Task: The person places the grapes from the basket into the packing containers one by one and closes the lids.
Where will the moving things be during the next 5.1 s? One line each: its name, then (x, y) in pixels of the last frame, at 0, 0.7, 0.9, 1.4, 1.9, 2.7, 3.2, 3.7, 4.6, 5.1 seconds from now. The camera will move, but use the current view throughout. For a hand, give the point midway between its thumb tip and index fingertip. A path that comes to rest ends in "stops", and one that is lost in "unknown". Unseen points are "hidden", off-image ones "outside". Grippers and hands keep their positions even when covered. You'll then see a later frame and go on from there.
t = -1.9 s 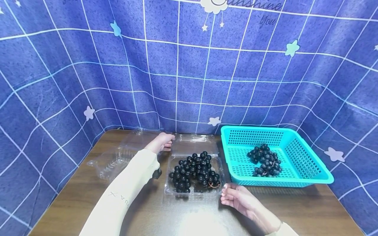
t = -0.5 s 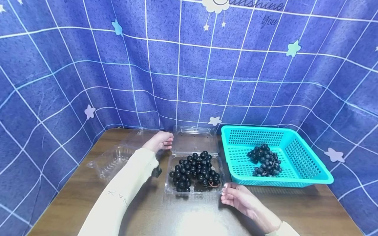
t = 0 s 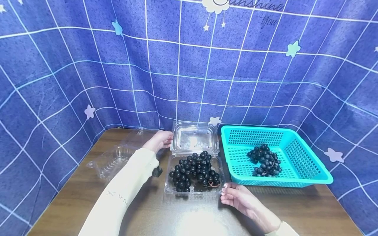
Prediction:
left hand: (169, 136) (170, 129) (170, 128) (170, 123) (169, 119) (171, 118) (170, 120) (170, 122) (169, 129) (168, 133)

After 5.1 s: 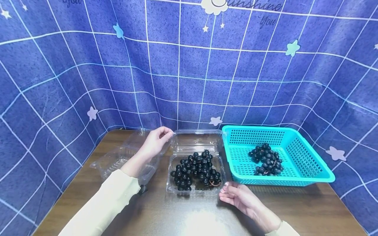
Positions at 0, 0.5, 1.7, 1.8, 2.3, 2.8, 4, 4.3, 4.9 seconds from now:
clear plastic clamshell container with grapes: (196, 163) (196, 164) (197, 169) stops
left hand: (169, 134) (168, 138) (167, 156) (167, 157) (167, 166) (166, 173) (166, 187) stops
right hand: (220, 188) (220, 188) (221, 187) (221, 186) (223, 184) (225, 181) (223, 181) (221, 182) (219, 186)

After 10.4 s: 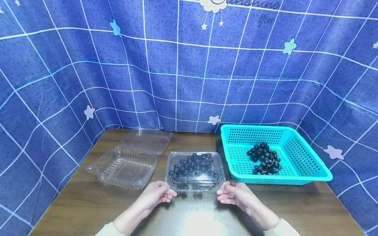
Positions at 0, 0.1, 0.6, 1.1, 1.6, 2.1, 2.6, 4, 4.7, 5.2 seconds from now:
clear plastic clamshell container with grapes: (195, 172) (195, 172) (195, 172) (195, 171) (195, 171) (195, 171) (195, 171) (195, 171) (194, 164) (194, 159)
left hand: (166, 189) (166, 189) (165, 189) (163, 196) (168, 191) (180, 185) (192, 183) (197, 183) (196, 175) (196, 170)
right hand: (217, 187) (217, 187) (219, 188) (227, 189) (232, 185) (239, 175) stops

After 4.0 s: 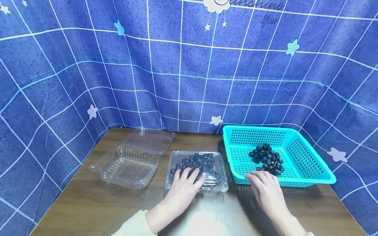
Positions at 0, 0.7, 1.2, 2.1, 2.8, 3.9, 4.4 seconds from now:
clear plastic clamshell container with grapes: (197, 171) (196, 164) (196, 160) (197, 153) (197, 149) (198, 143) (197, 139)
left hand: (199, 183) (198, 175) (198, 171) (198, 163) (198, 158) (198, 151) (198, 147)

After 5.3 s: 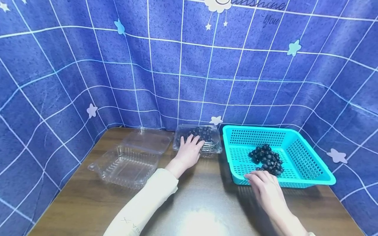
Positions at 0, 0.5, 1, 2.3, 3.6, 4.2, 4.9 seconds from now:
left hand: (198, 147) (198, 150) (185, 148) (132, 142) (105, 150) (103, 156) (103, 160)
right hand: (244, 178) (243, 179) (242, 177) (245, 179) (249, 176) (255, 159) (256, 150)

